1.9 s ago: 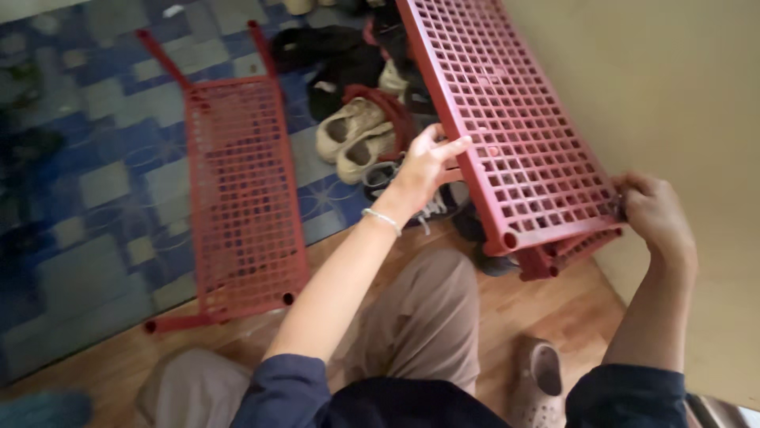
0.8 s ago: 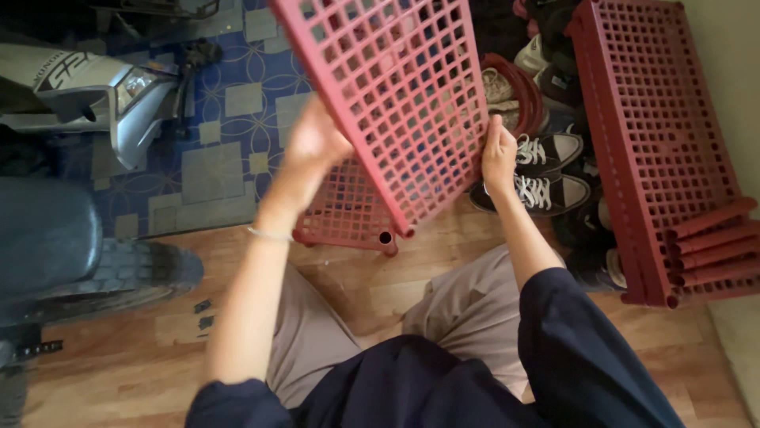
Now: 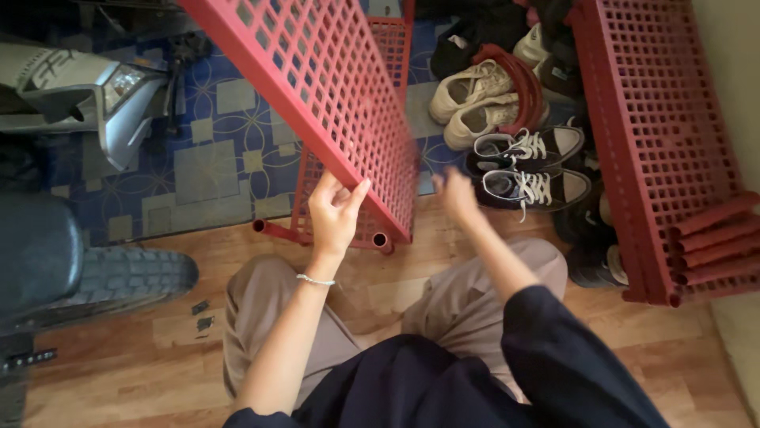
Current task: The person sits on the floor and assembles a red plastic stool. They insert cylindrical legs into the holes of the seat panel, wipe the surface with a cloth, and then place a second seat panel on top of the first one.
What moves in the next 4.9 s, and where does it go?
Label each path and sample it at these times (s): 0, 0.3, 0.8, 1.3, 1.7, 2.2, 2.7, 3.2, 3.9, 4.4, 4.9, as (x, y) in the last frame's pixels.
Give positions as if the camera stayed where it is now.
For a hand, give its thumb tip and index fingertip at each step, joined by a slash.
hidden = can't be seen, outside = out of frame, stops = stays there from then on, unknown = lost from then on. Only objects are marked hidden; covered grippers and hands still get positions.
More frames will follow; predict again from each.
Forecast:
red plastic lattice panel: (344, 101) (343, 99) (385, 78) (365, 67) (358, 43) (357, 76) (353, 76) (328, 114) (330, 116) (334, 105) (332, 103)
small crumpled grey cloth: hidden hidden (416, 106) (365, 117) (261, 67) outside outside (351, 76) (331, 35) (283, 102) (301, 125)
left hand: (366, 183)/(351, 156) (373, 194)/(362, 174) (319, 208)/(208, 102) (277, 107)/(272, 66) (273, 110)/(261, 69) (291, 111)/(260, 71) (286, 115)/(257, 77) (225, 133)/(207, 105) (197, 130)/(183, 102) (224, 126)/(202, 94) (212, 119)/(192, 92)
right hand: (437, 176)/(445, 175) (410, 181)/(420, 159) (408, 127)/(420, 59) (375, 149)/(366, 125) (301, 99)/(295, 80) outside outside (359, 78)/(356, 63) (348, 56)/(350, 50) (314, 134)/(305, 129) (323, 154)/(318, 151)

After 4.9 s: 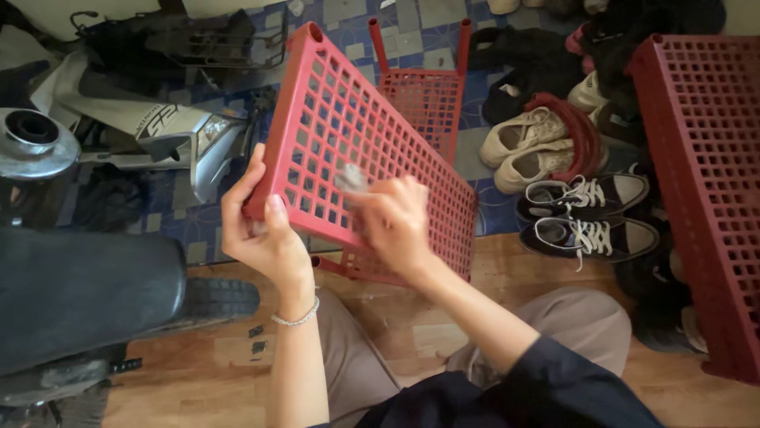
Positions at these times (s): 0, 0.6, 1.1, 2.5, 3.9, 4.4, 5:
small crumpled grey cloth: (350, 182) (387, 217) (370, 201) (431, 154) (444, 163) (477, 202) (468, 203)
left hand: (274, 188)/(260, 166) (285, 185)/(269, 162) (288, 184)/(273, 161) (258, 194)/(243, 171) (261, 205)/(241, 177) (263, 203)/(244, 177) (266, 198)/(242, 173)
right hand: (370, 207)/(364, 205) (399, 237)/(395, 236) (388, 228)/(379, 219) (434, 171)/(434, 163) (451, 172)/(448, 163) (488, 201)/(485, 197) (474, 202)/(471, 199)

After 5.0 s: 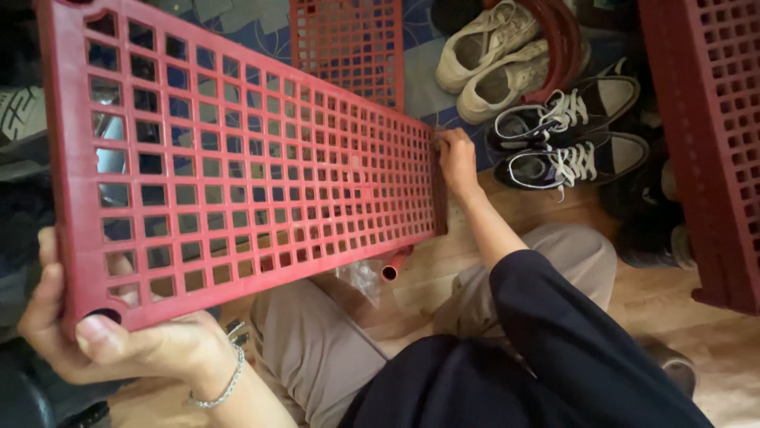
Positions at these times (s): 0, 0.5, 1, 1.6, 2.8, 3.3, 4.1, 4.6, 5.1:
red plastic lattice panel: (291, 169) (290, 174) (285, 174) (279, 174) (284, 171) (282, 168) (287, 179) (278, 194) (278, 199)
small crumpled grey cloth: (437, 140) (448, 150) (440, 152) (461, 148) (436, 150) (413, 164) (396, 188) (391, 213) (421, 223)
left hand: (83, 324)/(56, 263) (76, 327)/(53, 267) (80, 329)/(54, 267) (78, 310)/(58, 256) (72, 298)/(56, 249) (78, 303)/(59, 252) (76, 308)/(57, 254) (72, 310)/(52, 258) (67, 312)/(51, 263)
right hand: (444, 138)/(440, 134) (457, 147)/(456, 143) (448, 154)/(447, 148) (465, 156)/(465, 137) (446, 164)/(438, 151) (435, 177)/(430, 168) (413, 210)/(404, 202) (410, 229)/(405, 222) (429, 240)/(427, 237)

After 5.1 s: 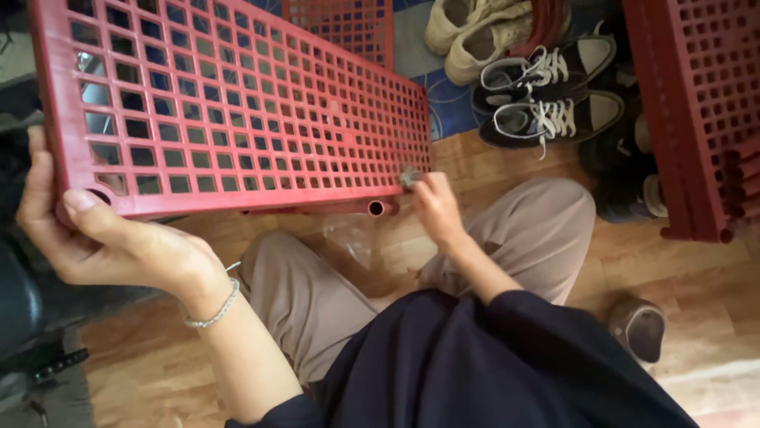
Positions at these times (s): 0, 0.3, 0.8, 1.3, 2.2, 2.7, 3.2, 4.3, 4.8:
red plastic lattice panel: (275, 109) (269, 116) (271, 106) (274, 103) (276, 101) (268, 104) (264, 104) (238, 123) (236, 55)
small crumpled grey cloth: (408, 178) (406, 176) (402, 149) (416, 151) (438, 133) (431, 146) (421, 158) (435, 130) hidden
left hand: (63, 193)/(40, 156) (58, 204)/(30, 162) (60, 196)/(33, 159) (69, 189)/(43, 146) (78, 190)/(47, 153) (68, 198)/(43, 171) (70, 206)/(37, 180) outside outside
right hand: (417, 196)/(415, 192) (420, 194)/(420, 188) (406, 168)/(401, 160) (422, 158)/(423, 140) (454, 135)/(452, 134) (445, 151)/(443, 148) (434, 170)/(431, 170) (446, 136)/(444, 124) (463, 114)/(460, 93)

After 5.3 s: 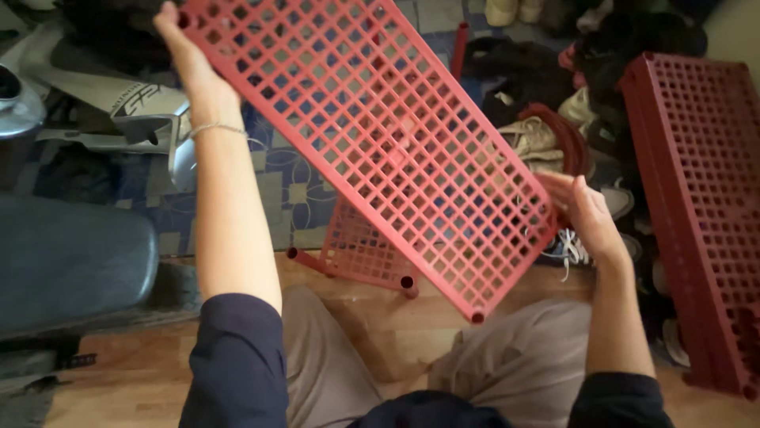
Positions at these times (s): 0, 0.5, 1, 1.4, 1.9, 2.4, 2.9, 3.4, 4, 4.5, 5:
red plastic lattice panel: (378, 131) (417, 143) (418, 103) (414, 108) (427, 116) (427, 108) (462, 97) (460, 110) (379, 117) (412, 73) (491, 60)
red lattice panel with legs: (389, 190) (389, 190) (389, 190) (389, 190) (389, 190) (389, 190) (389, 190) (389, 190) (389, 190) (389, 190) (396, 175)
left hand: (157, 12)/outside outside (360, 147)/(361, 148) (369, 167)/(372, 171) (385, 180)/(385, 172) (409, 168)/(398, 158) (559, 213)/(525, 161) (382, 139)/(400, 128) (360, 86)/(348, 91) (438, 79)/(384, 46) (303, 223)/(314, 226)
right hand: (580, 179)/(545, 176) (527, 210)/(511, 204) (484, 183)/(472, 196) (443, 145)/(466, 87) (444, 147)/(466, 91) (445, 134)/(459, 95) (530, 65)/(535, 24) (544, 63)/(526, 55) (372, 236)/(379, 163) (380, 194)/(403, 146) (529, 165)/(531, 111)

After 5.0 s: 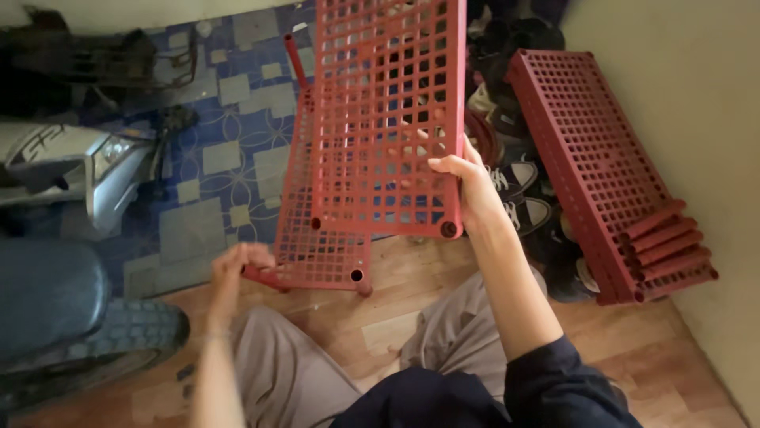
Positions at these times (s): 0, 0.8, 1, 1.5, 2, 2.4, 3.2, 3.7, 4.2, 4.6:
red plastic lattice panel: (389, 77) (349, 105) (338, 123) (325, 129) (334, 127) (331, 112) (331, 112) (325, 123) (333, 139) (337, 137)
red lattice panel with legs: (330, 190) (353, 190) (353, 190) (353, 190) hidden hidden hidden hidden hidden hidden
left hand: (242, 250)/(256, 252) (276, 214)/(303, 201) (296, 202)/(295, 191) (290, 205)/(288, 196) (296, 206)/(290, 192) (295, 210)/(290, 198) (304, 206)/(296, 193) (303, 207)/(293, 194) (304, 204)/(294, 190) (308, 203)/(297, 188)
right hand: (436, 162)/(431, 117) (427, 162)/(405, 148) (411, 167)/(393, 162) (401, 199)/(403, 167) (406, 210)/(404, 191) (403, 214)/(405, 191) (417, 205)/(417, 185) (416, 199)/(414, 179) stops

